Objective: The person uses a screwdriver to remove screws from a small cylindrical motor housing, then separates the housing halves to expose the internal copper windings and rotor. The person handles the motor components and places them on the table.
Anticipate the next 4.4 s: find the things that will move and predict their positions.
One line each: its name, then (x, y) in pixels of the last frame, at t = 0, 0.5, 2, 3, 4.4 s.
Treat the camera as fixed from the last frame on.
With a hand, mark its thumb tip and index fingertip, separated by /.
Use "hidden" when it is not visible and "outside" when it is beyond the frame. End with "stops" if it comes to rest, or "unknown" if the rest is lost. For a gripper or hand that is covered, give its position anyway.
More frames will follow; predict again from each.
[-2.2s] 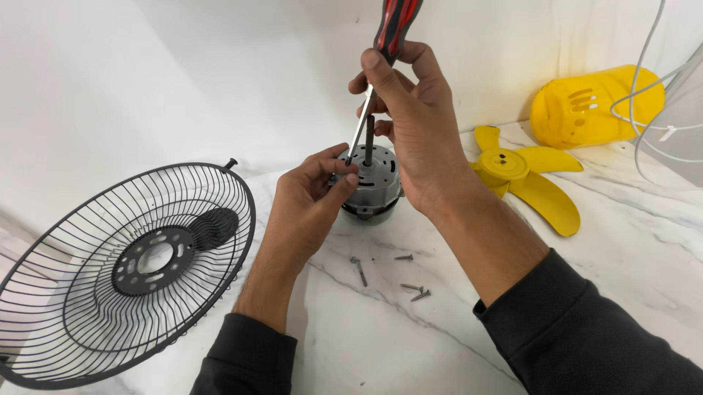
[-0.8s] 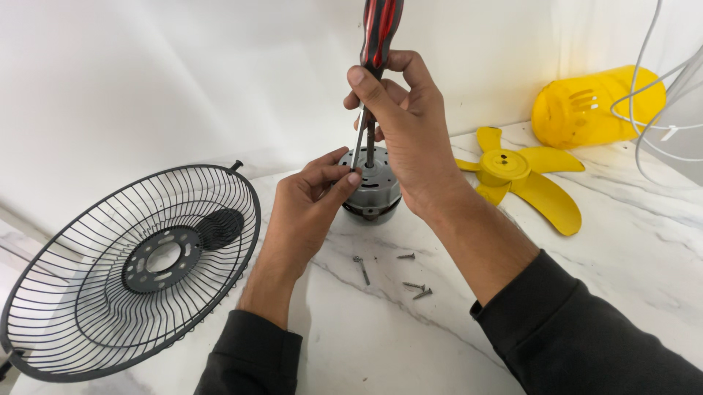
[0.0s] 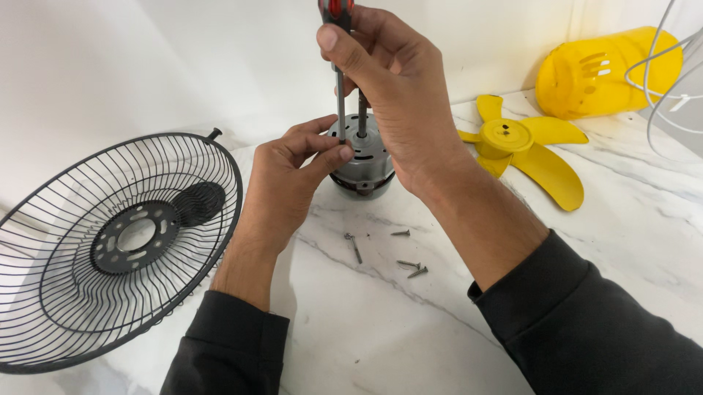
right hand: (322, 36)/(324, 32) (332, 40)/(332, 33) (329, 43)/(341, 31) (331, 43)/(324, 41) (330, 31)/(338, 25)

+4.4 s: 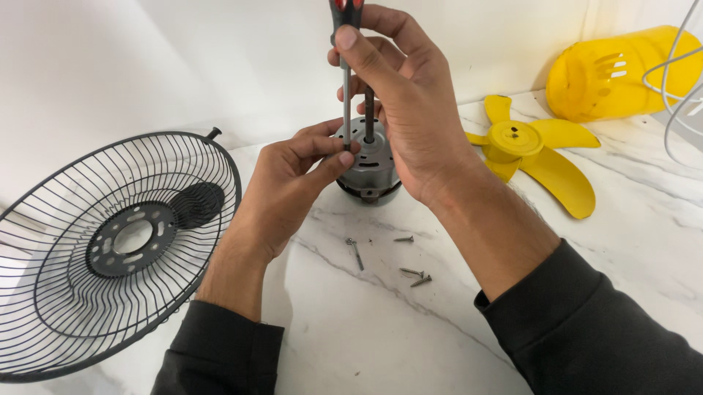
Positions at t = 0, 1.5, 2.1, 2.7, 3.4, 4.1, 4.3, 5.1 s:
red and black screwdriver: (346, 39) (340, 39) (333, 38) outside (376, 34) (384, 26) (380, 31) (377, 38)
right hand: (338, 34)/(346, 27) (338, 28)/(338, 22) (325, 48)/(320, 27) outside (361, 33)/(368, 29) (378, 13)/(373, 21) (371, 17)/(368, 25) (373, 23)/(364, 38)

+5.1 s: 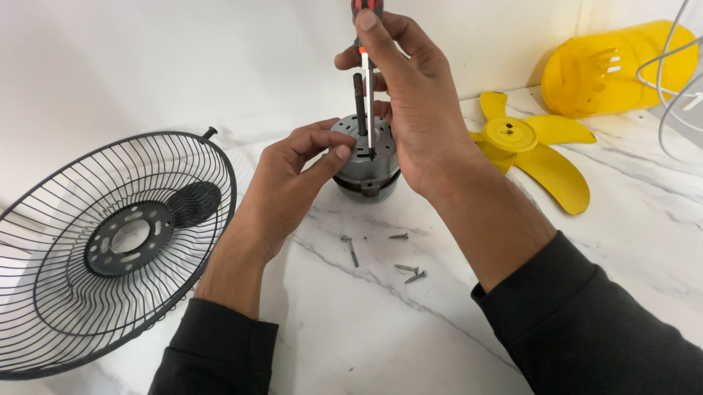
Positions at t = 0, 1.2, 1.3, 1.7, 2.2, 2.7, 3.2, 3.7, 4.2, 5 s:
red and black screwdriver: (367, 35) (369, 40) (368, 40) (371, 33) (363, 31) (353, 29) (347, 27) (330, 31) (339, 35) (343, 35)
right hand: (362, 20)/(355, 35) (365, 23)/(360, 47) (366, 21)/(359, 41) (372, 11)/(368, 26) (359, 14)/(359, 26) (343, 9)/(337, 16) (336, 22)/(333, 17) (323, 33)/(321, 18) (319, 48)/(340, 31) (328, 36)/(336, 34)

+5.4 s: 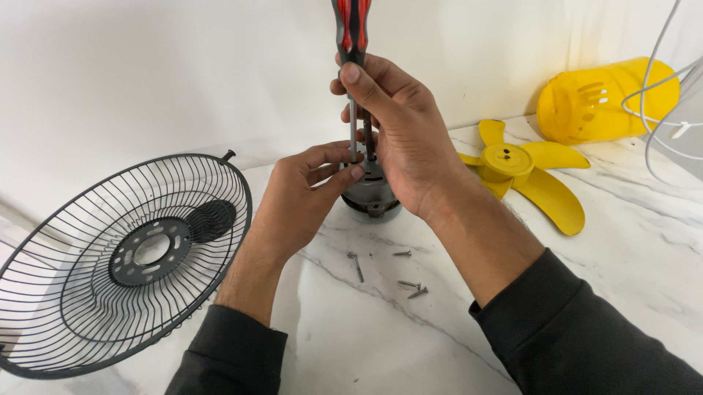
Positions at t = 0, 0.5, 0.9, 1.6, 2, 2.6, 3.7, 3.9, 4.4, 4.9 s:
red and black screwdriver: (351, 72) (354, 69) (347, 72) (347, 72) (383, 45) (414, 80) (375, 62) (374, 62) (364, 72) (361, 69)
left hand: (356, 172)/(361, 158) (361, 170)/(360, 167) (360, 175)/(366, 170) (365, 175)/(357, 174) (359, 174)/(365, 170) (354, 173)/(364, 167) (363, 182)/(365, 170) (363, 182)/(364, 171) (362, 173)/(370, 166) (364, 175)/(363, 169)
right hand: (350, 74)/(339, 82) (353, 73)/(351, 77) (348, 70)/(338, 80) (356, 70)/(350, 72) (398, 29)/(387, 44) (427, 56)/(417, 97) (368, 55)/(371, 53) (367, 59)/(369, 56) (353, 75)/(360, 66) (363, 67)/(368, 49)

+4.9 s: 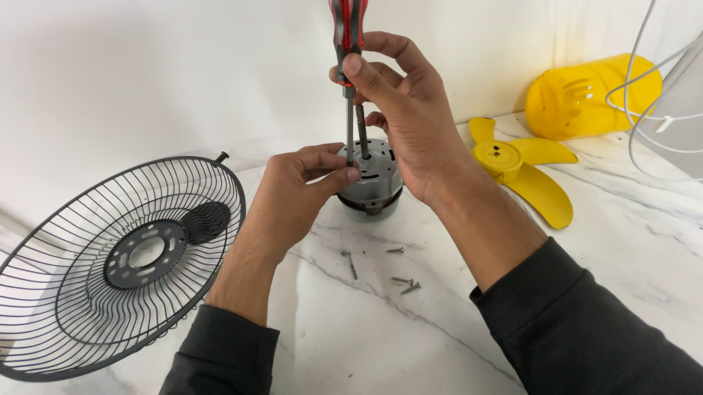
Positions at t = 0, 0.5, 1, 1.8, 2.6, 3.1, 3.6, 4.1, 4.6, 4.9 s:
red and black screwdriver: (348, 70) (358, 73) (354, 69) (358, 72) (359, 74) (363, 75) (358, 72) (354, 74) (354, 73) (343, 87)
left hand: (355, 175)/(353, 169) (357, 173)/(352, 168) (352, 173)/(357, 169) (363, 170)/(356, 167) (362, 174)/(359, 171) (363, 174)/(364, 164) (362, 172)/(360, 169) (357, 180)/(364, 180) (353, 178)/(354, 177) (349, 180)/(358, 171)
right hand: (350, 67)/(355, 51) (337, 77)/(354, 64) (353, 69)/(358, 53) (358, 74)/(357, 55) (359, 73)/(360, 77) (359, 78)/(364, 67) (357, 66)/(342, 65) (353, 76)/(358, 60) (347, 81)/(353, 60) (339, 88)/(339, 66)

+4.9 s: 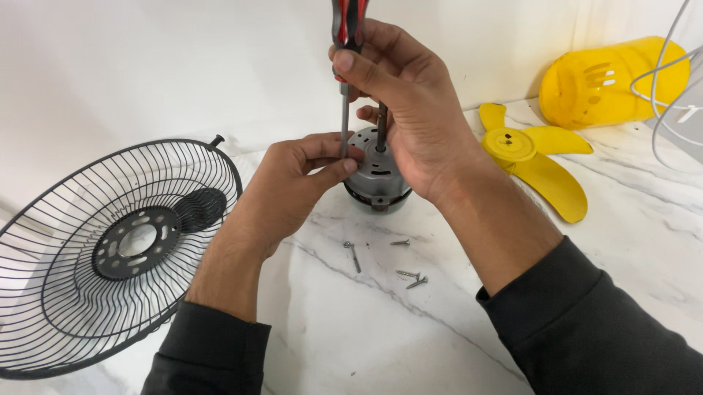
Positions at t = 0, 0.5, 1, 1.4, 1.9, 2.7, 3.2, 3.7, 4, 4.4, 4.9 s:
red and black screwdriver: (346, 64) (367, 53) (412, 39) (412, 73) (405, 92) (395, 113) (396, 107) (395, 97) (394, 120) (418, 90) (428, 58)
gray cylindrical fan motor: (377, 171) (373, 168) (375, 167) (378, 169) (376, 171) (376, 175) (376, 163) (372, 155) (372, 176) (379, 172) (378, 171)
left hand: (351, 169)/(360, 159) (349, 156)/(350, 152) (344, 156)/(347, 152) (365, 164)/(371, 158) (365, 164)/(362, 163) (365, 171)/(369, 161) (362, 151)/(360, 147) (356, 150)/(356, 142) (352, 162)/(353, 159) (369, 166)/(355, 153) (392, 167)/(341, 136)
right hand: (342, 64)/(342, 40) (368, 41)/(369, 26) (428, 26)/(426, 27) (424, 58)/(424, 62) (410, 79)/(410, 83) (403, 102)/(400, 107) (407, 98)/(403, 101) (406, 89)/(402, 92) (401, 109)/(402, 114) (425, 82)/(431, 82) (430, 49)/(446, 44)

